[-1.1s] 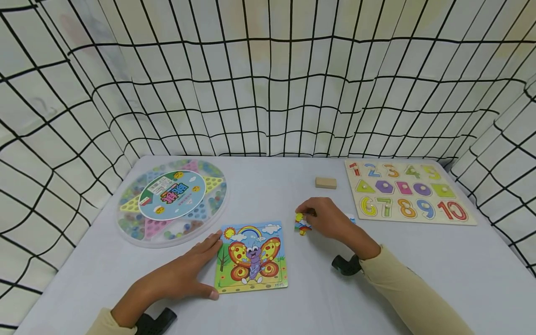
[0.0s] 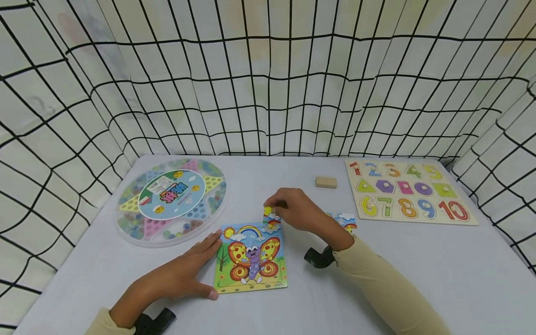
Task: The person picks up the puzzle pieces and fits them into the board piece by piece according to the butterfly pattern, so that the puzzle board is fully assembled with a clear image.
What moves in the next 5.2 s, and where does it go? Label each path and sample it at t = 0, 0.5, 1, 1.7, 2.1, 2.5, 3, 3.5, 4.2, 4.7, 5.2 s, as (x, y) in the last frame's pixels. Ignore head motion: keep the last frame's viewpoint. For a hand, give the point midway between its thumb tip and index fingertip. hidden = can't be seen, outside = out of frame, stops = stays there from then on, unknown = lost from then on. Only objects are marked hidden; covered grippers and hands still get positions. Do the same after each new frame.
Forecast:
puzzle piece with yellow sun: (271, 217) (253, 222) (239, 228) (228, 235) stops
right hand: (259, 208) (240, 214) (227, 221) (217, 227) (219, 228) (221, 230) (221, 234) (221, 236) (237, 224) (253, 215) (272, 214)

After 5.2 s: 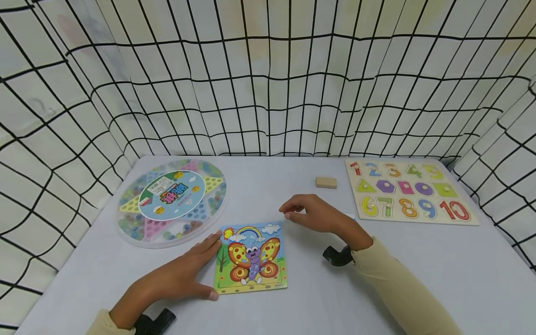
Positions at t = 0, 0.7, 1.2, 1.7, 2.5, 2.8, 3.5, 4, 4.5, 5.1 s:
blue puzzle piece with rainbow: (323, 220) (323, 220) (323, 220) (323, 220) (322, 220) (320, 220) (313, 218) (301, 215) (290, 216) (276, 219)
right hand: (273, 214) (299, 210) (311, 212) (312, 216) (312, 215) (310, 213) (303, 209) (291, 207) (280, 207) (265, 212)

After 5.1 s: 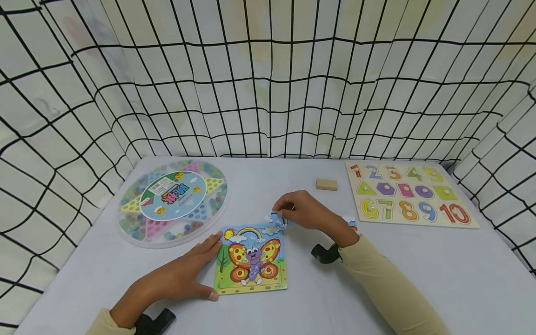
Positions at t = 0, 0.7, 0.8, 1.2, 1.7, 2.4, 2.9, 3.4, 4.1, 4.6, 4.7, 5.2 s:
blue puzzle piece with rainbow: (277, 220) (261, 231) (259, 231) (251, 234) stops
right hand: (266, 213) (249, 225) (248, 225) (240, 228) (237, 229) (237, 233) (238, 234) (239, 234) (246, 231) (263, 222) (268, 220) (291, 215)

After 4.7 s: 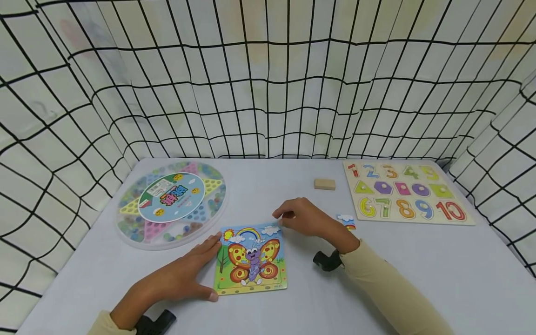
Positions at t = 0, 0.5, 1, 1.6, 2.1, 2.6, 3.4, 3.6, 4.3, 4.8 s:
puzzle piece with cloud and wing tip: (347, 222) (347, 222) (347, 222) (347, 222) (347, 222) (345, 222) (346, 222) (345, 221) (338, 217) (321, 220)
right hand: (267, 219) (289, 214) (310, 214) (329, 215) (332, 216) (330, 219) (328, 220) (329, 218) (325, 208) (307, 212)

